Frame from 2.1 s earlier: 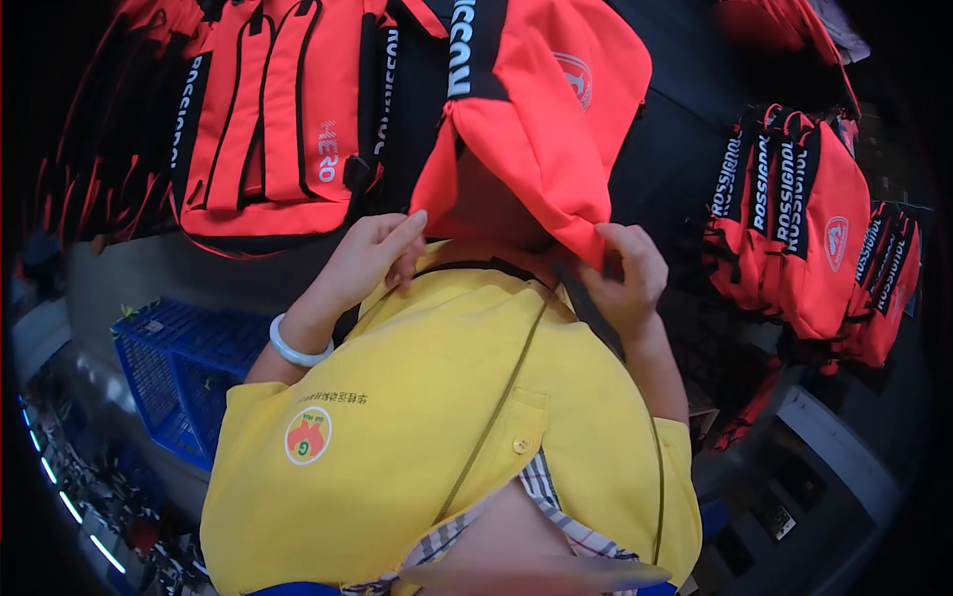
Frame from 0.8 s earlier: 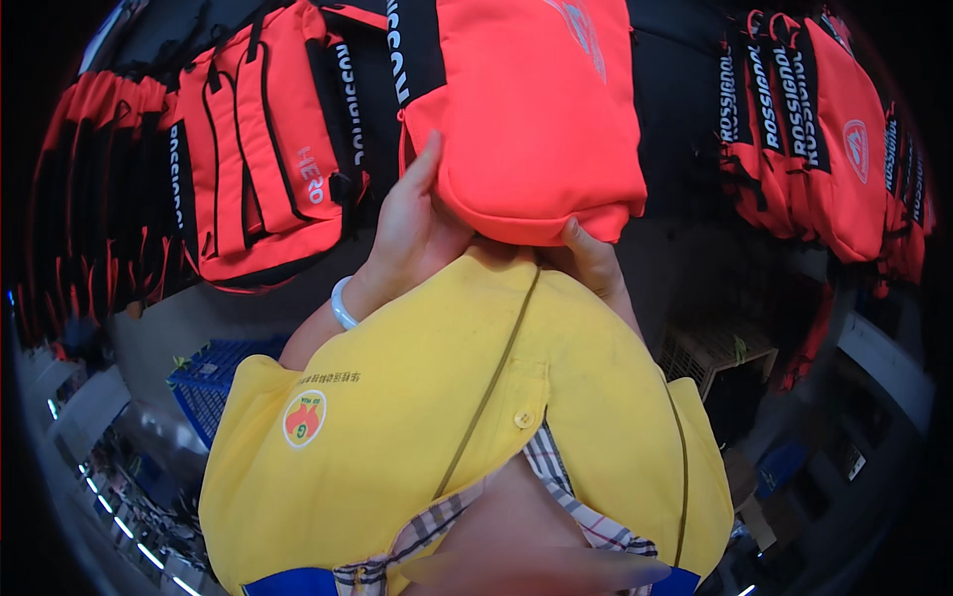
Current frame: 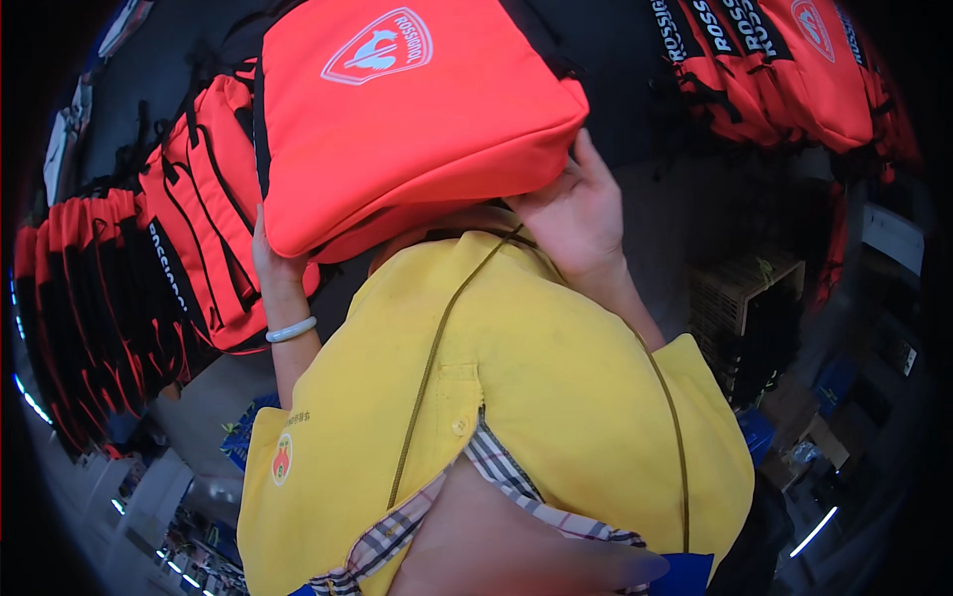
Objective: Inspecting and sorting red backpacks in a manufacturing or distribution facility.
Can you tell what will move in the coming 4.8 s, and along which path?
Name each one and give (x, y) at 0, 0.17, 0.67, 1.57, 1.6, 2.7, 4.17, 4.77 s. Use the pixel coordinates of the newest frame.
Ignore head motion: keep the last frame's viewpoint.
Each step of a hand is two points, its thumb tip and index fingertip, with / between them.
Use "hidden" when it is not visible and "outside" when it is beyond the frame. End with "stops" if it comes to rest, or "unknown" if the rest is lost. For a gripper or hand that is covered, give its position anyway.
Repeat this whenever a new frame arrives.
red and black Rossignol backpack: (414, 107) (416, 118) (423, 122) (354, 21) (349, 17) outside outside outside
left hand: (261, 205)/(287, 183) (268, 214)/(291, 197) (273, 213)/(297, 198) (175, 163)/(185, 164) (167, 156)/(179, 154) (152, 99)/(170, 104) (212, 32)/(227, 45) outside
right hand: (597, 130)/(535, 113) (588, 143)/(512, 134) (607, 146)/(512, 138) outside outside outside (621, 269)/(627, 238) (605, 186)/(604, 174)

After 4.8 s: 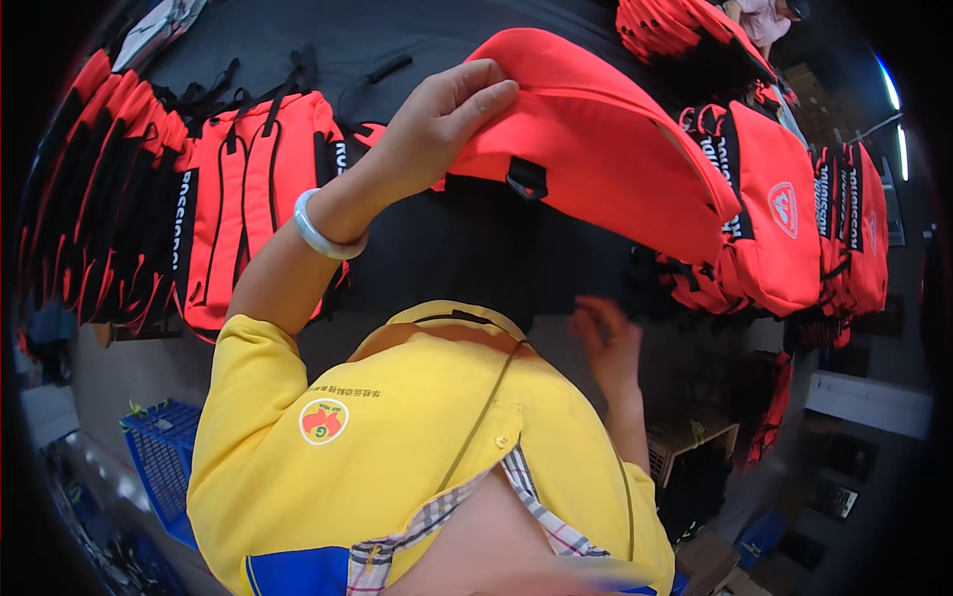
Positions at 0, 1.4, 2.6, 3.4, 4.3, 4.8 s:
red and black Rossignol backpack: (596, 142) (560, 188) (479, 236) (462, 253) (483, 239) (492, 234)
left hand: (510, 90)/(504, 109) (468, 98)/(477, 102) (348, 225)/(377, 238) (333, 281)/(343, 285) (440, 249)/(437, 229) (564, 174)/(533, 182)
right hand: (580, 316)/(581, 307) (606, 274)/(606, 241) (525, 322)/(529, 298) (553, 310)/(542, 336) (591, 231)/(600, 216) (571, 198)/(572, 198)

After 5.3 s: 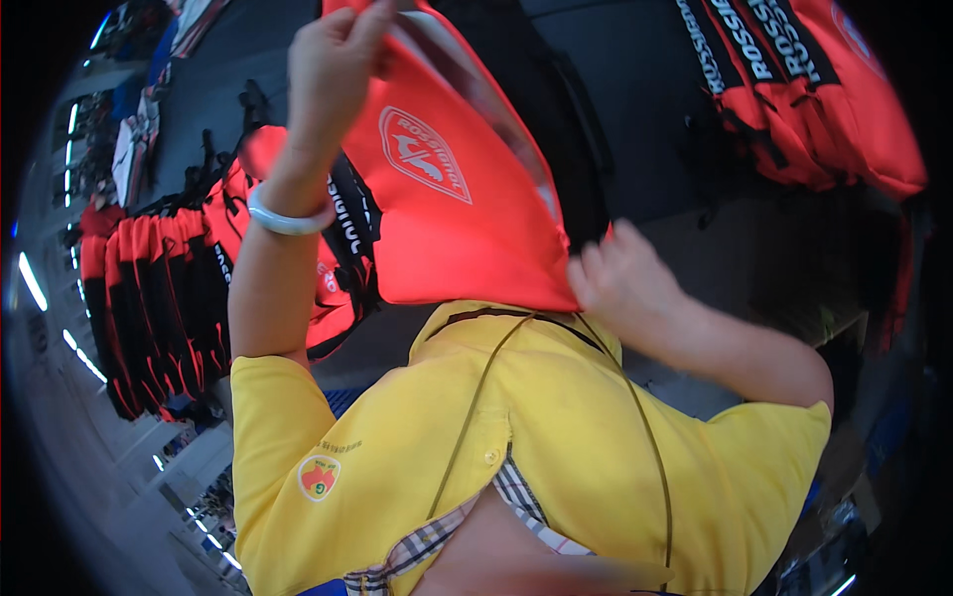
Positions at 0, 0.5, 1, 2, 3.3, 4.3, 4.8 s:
red and black Rossignol backpack: (469, 167) (300, 230) (257, 281) (353, 240) (298, 232) (339, 161) (374, 167)
left hand: (392, 16)/(391, 41) (254, 327)/(243, 352) (191, 332)/(155, 288) (327, 266)/(330, 253) (247, 253)/(241, 251) (138, 241)/(163, 239) (198, 190)/(264, 208)
right hand: (589, 271)/(597, 269) (327, 200)/(276, 173) (381, 264)/(350, 239) (462, 289)/(461, 275) outside outside outside

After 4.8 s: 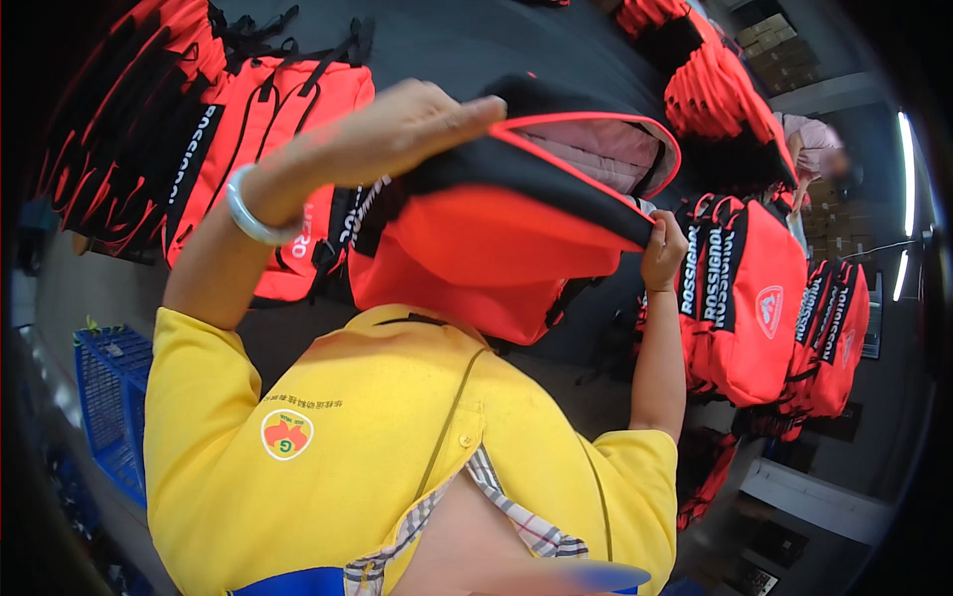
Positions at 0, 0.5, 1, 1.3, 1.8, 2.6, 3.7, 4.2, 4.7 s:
red and black Rossignol backpack: (506, 216) (479, 228) (492, 255) (495, 253) (501, 269) (495, 282) (496, 284) (488, 286) (498, 274)
left hand: (477, 106)/(446, 164) (317, 159)/(318, 154) (391, 207)/(393, 171) (413, 190)/(428, 151) (407, 257)/(414, 198) (406, 278)/(412, 228) (398, 280)/(415, 263) (405, 280)/(410, 251) (422, 268)/(426, 230)
right hand: (657, 219)/(650, 218) (574, 285)/(576, 287) (549, 317)/(541, 305) (544, 307)/(541, 295) (441, 286)/(455, 270) (429, 310)/(445, 306) (441, 328)/(445, 312) (435, 328)/(449, 301) (507, 284)/(530, 243)

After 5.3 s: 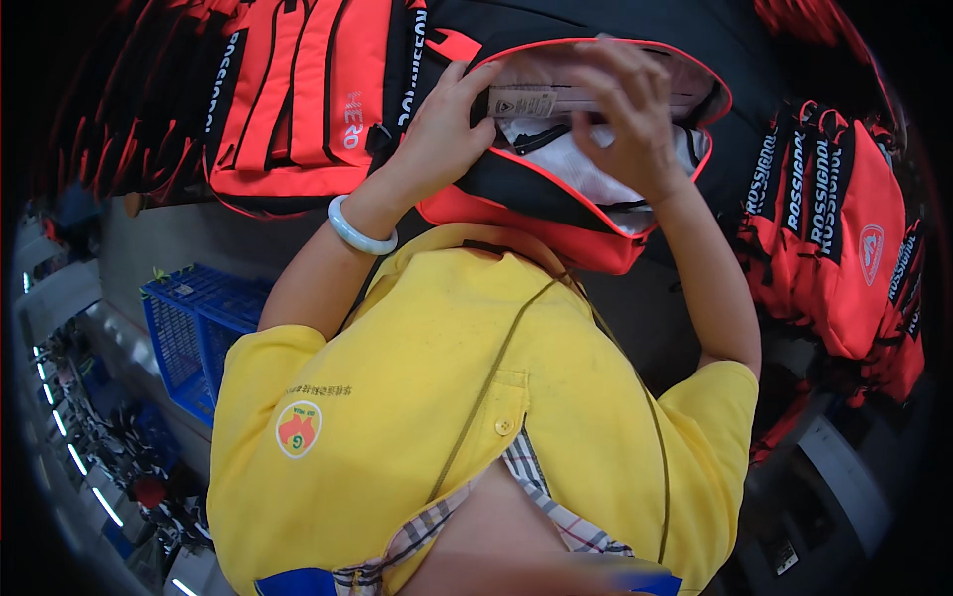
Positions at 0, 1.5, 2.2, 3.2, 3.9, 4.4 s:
red and black Rossignol backpack: (573, 142) (696, 58) (640, 130) (612, 118) (630, 126) (662, 80)
left hand: (490, 121)/(495, 61) (603, 121)/(593, 81) (592, 203)/(574, 190) (657, 268)/(660, 260) (637, 108)/(633, 108) outside
right hand: (582, 110)/(566, 75) (836, 116)/(828, 116) (679, 259)/(705, 238) (723, 266)/(719, 244) (729, 243)/(719, 260) (762, 212)/(751, 236)

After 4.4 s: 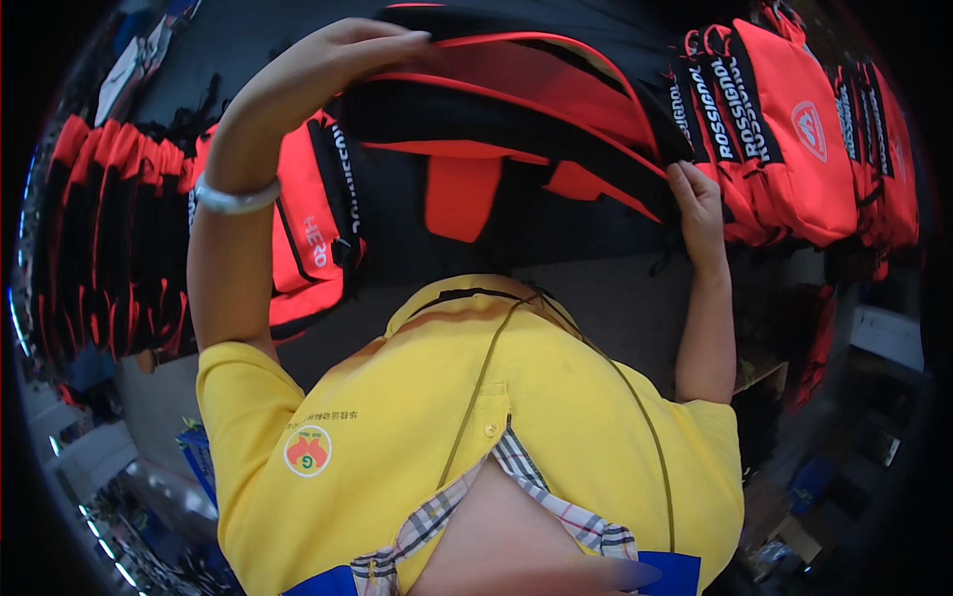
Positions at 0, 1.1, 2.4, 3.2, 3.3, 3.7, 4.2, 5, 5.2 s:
red and black Rossignol backpack: (514, 112) (360, 126) (369, 86) (423, 171) (438, 172) (464, 144) (492, 141) (487, 123) (479, 117)
left hand: (390, 45)/(404, 57) (147, 118)/(162, 113) (135, 94)/(144, 99) (243, 147)/(239, 139) (251, 144)/(257, 158) (224, 69)/(260, 82) (285, 82)/(283, 85) (361, 113)/(346, 43) (308, 81)/(330, 32)
right hand: (667, 161)/(670, 187) (496, 188)/(481, 184) (378, 131)/(390, 124) (509, 58)/(500, 60) (534, 62)/(514, 75) (637, 56)/(607, 55) (641, 93)/(637, 88) (687, 27)/(657, 43) outside/(652, 12)

